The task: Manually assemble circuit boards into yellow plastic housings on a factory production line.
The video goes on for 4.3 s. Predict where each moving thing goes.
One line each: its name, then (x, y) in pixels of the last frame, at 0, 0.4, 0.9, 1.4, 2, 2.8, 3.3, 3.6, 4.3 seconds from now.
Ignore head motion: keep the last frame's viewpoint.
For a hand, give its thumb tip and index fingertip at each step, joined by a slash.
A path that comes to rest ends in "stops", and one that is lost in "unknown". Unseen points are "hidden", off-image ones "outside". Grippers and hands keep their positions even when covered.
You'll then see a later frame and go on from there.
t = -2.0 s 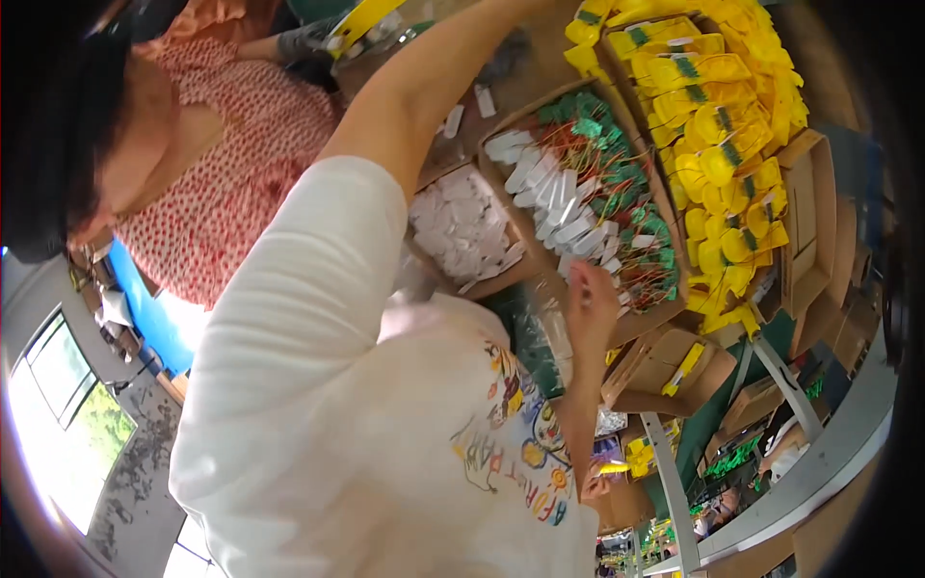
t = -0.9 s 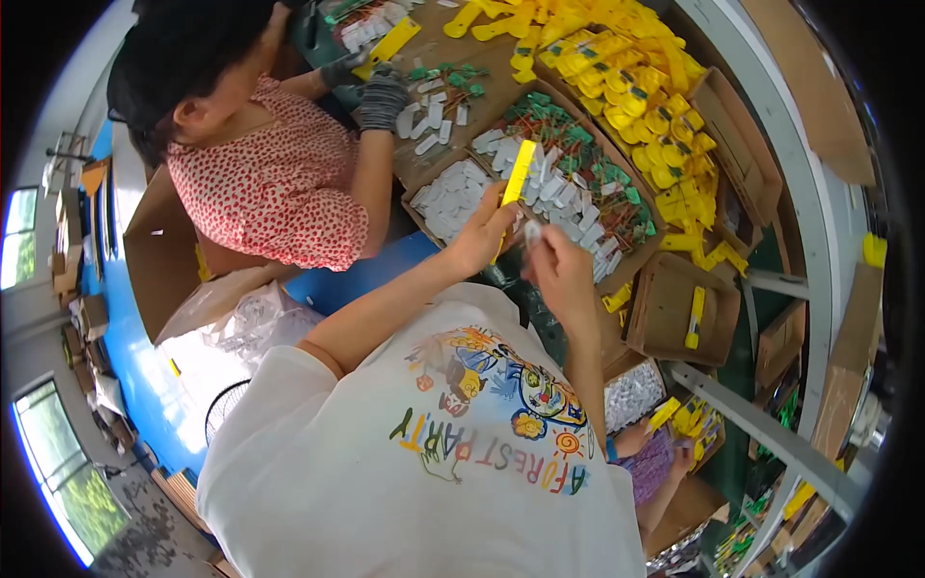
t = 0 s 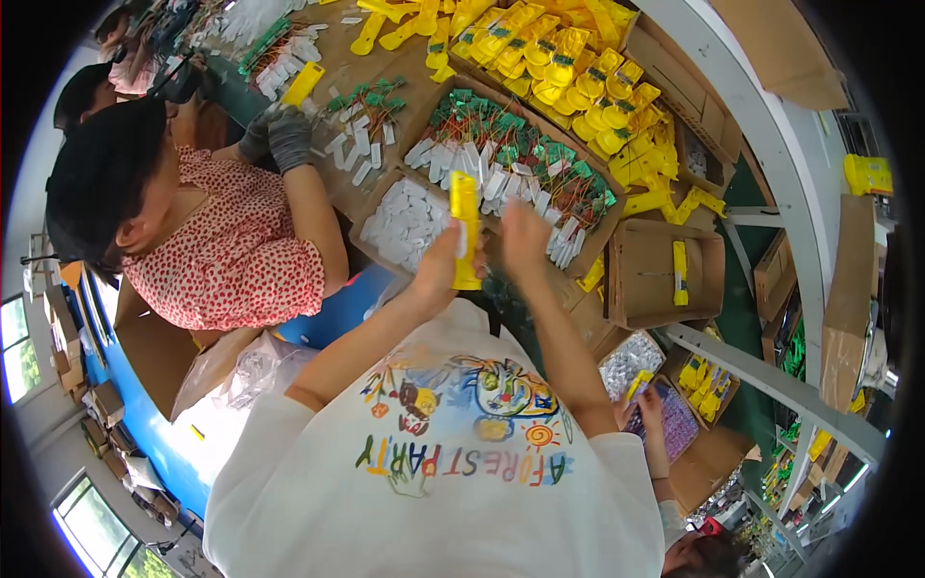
yellow plastic housing: (464, 230) (442, 221) (531, 170) (556, 217) (479, 163) (454, 177) (505, 196) (507, 199) (512, 208)
small white plastic slider: (506, 242) (511, 226) (518, 206) (513, 249) (462, 200) (461, 223) (477, 224) stops
green circuit board with wired battery: hidden (538, 170) (585, 180) (556, 201) (517, 231) (524, 230) (503, 240) (495, 245) (490, 252)
left hand: (453, 222)/(483, 232) (447, 219)/(464, 218) (549, 231)/(527, 180) (521, 254)/(529, 207) (508, 237)/(504, 185) (489, 217)/(479, 194) (472, 207)/(515, 192) (485, 218)/(513, 192) (472, 218)/(495, 195)
right hand: (506, 205)/(509, 219) (578, 158)/(571, 161) (646, 192)/(625, 186) (547, 251)/(560, 204) (517, 244)/(512, 254) (531, 238)/(522, 250) (504, 251)/(514, 266) (499, 259)/(511, 271) (499, 254)/(497, 274)

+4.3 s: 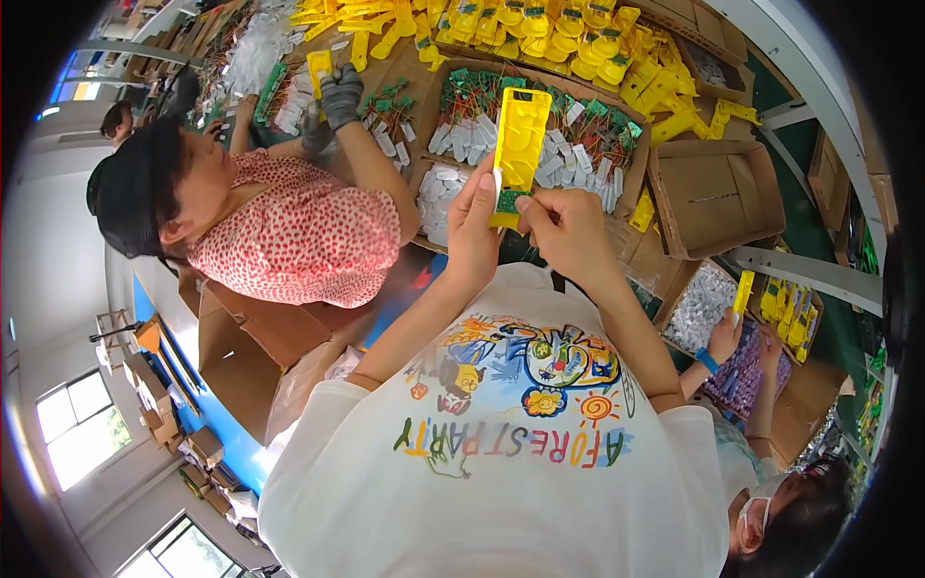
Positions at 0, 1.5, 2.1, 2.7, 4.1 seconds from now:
yellow plastic housing: (519, 155) (527, 162) (517, 153) (475, 137) (488, 149)
small white plastic slider: (497, 182) hidden hidden (475, 159) (472, 173)
green circuit board with wired battery: (512, 202) (520, 193) (513, 188) hidden (531, 177)
left hand: (481, 173)/(501, 149) (515, 185)/(525, 157) (499, 187)/(520, 148) (482, 165)/(479, 136) (494, 180)/(498, 160)
right hand: (520, 201)/(527, 223) (532, 187)/(516, 182) (526, 193)/(512, 177) (558, 202)/(558, 195) (543, 185)/(543, 191)

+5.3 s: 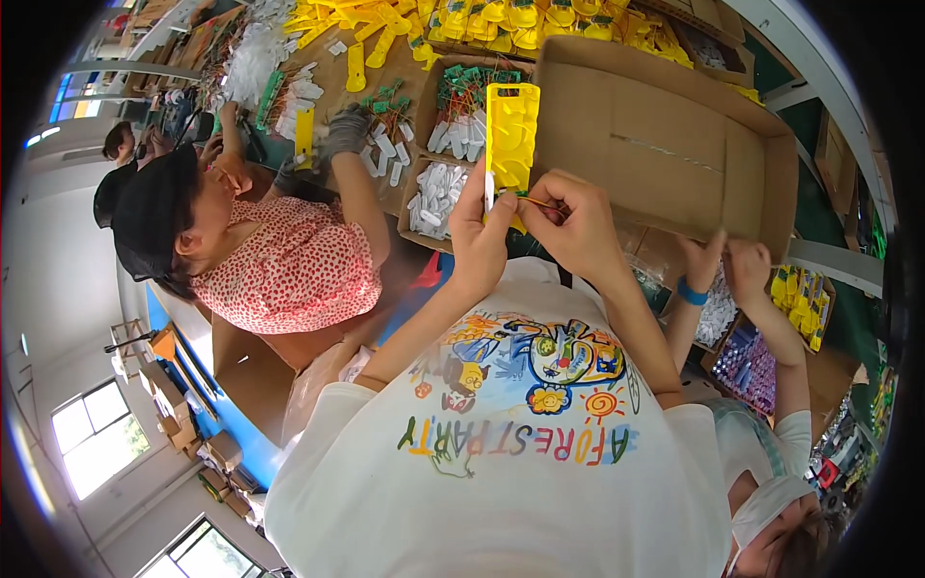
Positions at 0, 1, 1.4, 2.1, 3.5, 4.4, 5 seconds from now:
yellow plastic housing: (510, 149) (530, 194) (515, 177) (458, 156) (410, 178) (418, 213) (342, 79)
small white plastic slider: (488, 189) (505, 211) (500, 200) hidden (439, 212) (440, 244) hidden
green circuit board with wired battery: (510, 198) (521, 221) (511, 211) (482, 187) hidden hidden (383, 108)
shallow cardboard tray: (662, 147) (662, 147) (662, 147) (662, 147) (662, 147) (662, 147) (450, 13)
left hand: (508, 194)/(503, 149) (523, 229)/(530, 180) (515, 224)/(521, 171) (483, 190)/(498, 152) (454, 213)/(444, 184) (461, 246)/(462, 237) (379, 97)/(383, 89)
right hand: (526, 206)/(543, 209) (530, 225)/(521, 215) (514, 208)/(509, 199) (502, 202)/(499, 189) (440, 132)/(437, 100) (415, 133)/(418, 181) (480, 28)/(484, 17)

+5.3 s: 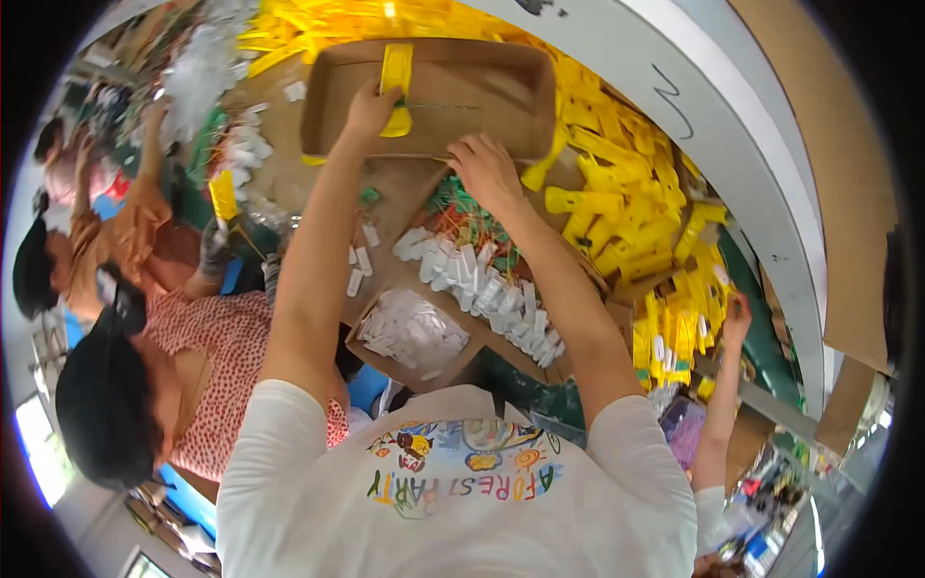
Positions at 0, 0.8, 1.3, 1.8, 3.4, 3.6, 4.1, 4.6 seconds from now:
yellow plastic housing: (396, 88) (659, 268) stops
green circuit board with wired battery: (396, 101) (652, 273) stops
shallow cardboard tray: (429, 101) (613, 223) stops
yellow plastic housing: hidden (451, 335) (409, 369) (425, 317) (501, 304) (496, 307) (474, 308) (510, 325)
small white plastic slider: hidden hidden hidden (465, 337) (491, 344) (492, 350) (483, 351) (494, 342)
left hand: (400, 95)/(393, 89) (434, 316)/(471, 315) (397, 356)/(426, 354) (454, 329)/(446, 315) (535, 358)/(522, 324) (533, 357)/(520, 326) (532, 354)/(516, 324) (479, 333)/(513, 310)
right hand: (458, 163)/(460, 153) (475, 347)/(453, 314) (442, 297)/(451, 296) (472, 342)/(470, 339) (551, 351)/(551, 323) (558, 356)/(559, 322) (556, 361)/(547, 360) (561, 375)/(559, 373)

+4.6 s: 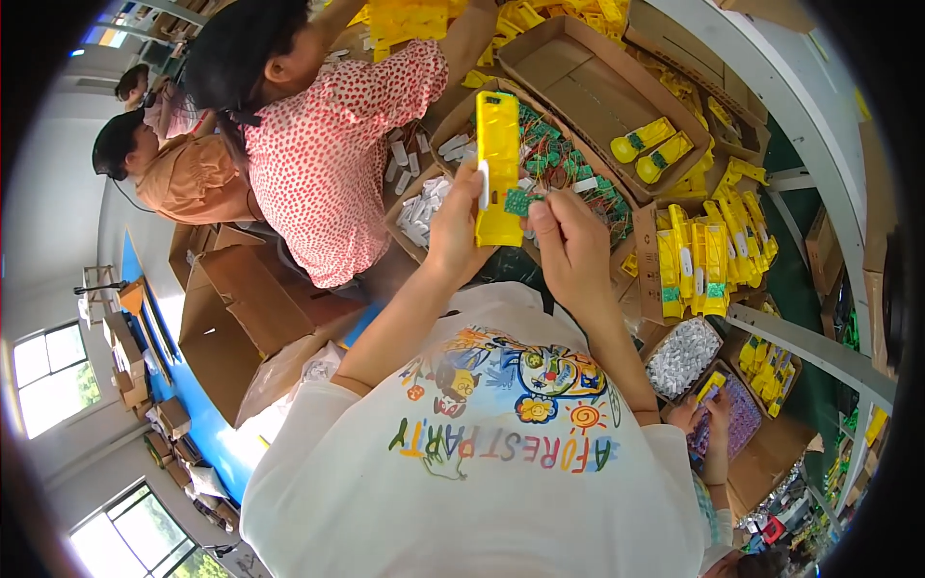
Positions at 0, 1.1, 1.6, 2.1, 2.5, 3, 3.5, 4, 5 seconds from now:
yellow plastic housing: (497, 168) (527, 169) (524, 167) (527, 169) (509, 171) (525, 185) (545, 221) (614, 103) (606, 100)
small white plastic slider: (483, 184) (501, 194) (496, 192) (505, 178) (485, 183) (511, 221) (522, 251) (604, 111) hidden
green circuit board with wired battery: (517, 202) (509, 215) (514, 212) (516, 202) (505, 203) (520, 222) hidden hidden (600, 104)
left hand: (465, 165)/(503, 159) (485, 188)/(510, 170) (510, 202)/(519, 172) (508, 195)/(516, 173) (503, 197)/(506, 167) (528, 230)/(529, 203) (535, 258)/(535, 231) (476, 91)/(478, 94) (406, 232)/(437, 228)
right hand: (542, 202)/(548, 216) (525, 210)/(538, 230) (529, 212)/(534, 213) (524, 203)/(527, 201) (583, 224)/(581, 209) (591, 152)/(571, 159) (573, 148)/(556, 174) (649, 99)/(649, 100) (485, 230)/(486, 223)

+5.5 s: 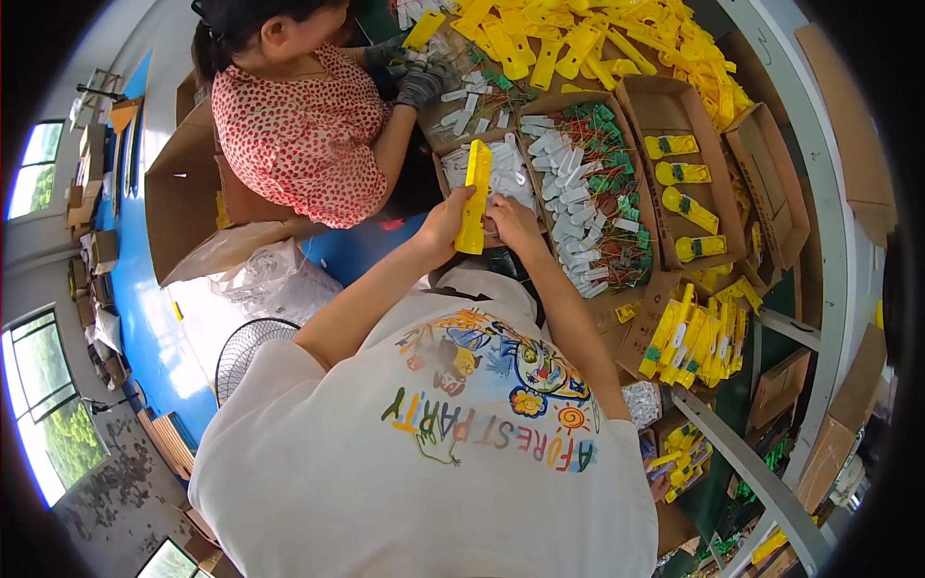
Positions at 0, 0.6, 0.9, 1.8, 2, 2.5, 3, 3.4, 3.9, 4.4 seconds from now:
yellow plastic housing: (474, 197) (485, 179) (522, 186) (524, 168) (560, 162) (608, 161) (573, 136) (605, 174) (613, 181) (617, 190)
small white plastic slider: hidden (521, 181) (526, 199) (514, 173) (549, 172) (580, 200) (560, 179) (578, 181) (582, 185) (587, 195)
green circuit board with wired battery: hidden hidden hidden (624, 154) (640, 162) (616, 218) (606, 207) (600, 206) (587, 211) (582, 218)
left hand: (468, 187)/(488, 197) (483, 171)/(498, 185) (513, 177)/(531, 202) (532, 176)/(541, 177) (575, 191)/(572, 175) (608, 220)/(612, 179) (597, 209)/(594, 165) (578, 164)/(612, 173) (582, 172)/(609, 167) (583, 201)/(598, 175)
right hand: (491, 219)/(489, 212) (514, 188)/(515, 191) (527, 194)/(529, 210) (626, 161)/(633, 161) (640, 185)/(643, 188) (627, 224)/(619, 230) (614, 220)/(605, 220) (604, 217)/(608, 234) (597, 221)/(596, 243) (586, 226)/(583, 242)

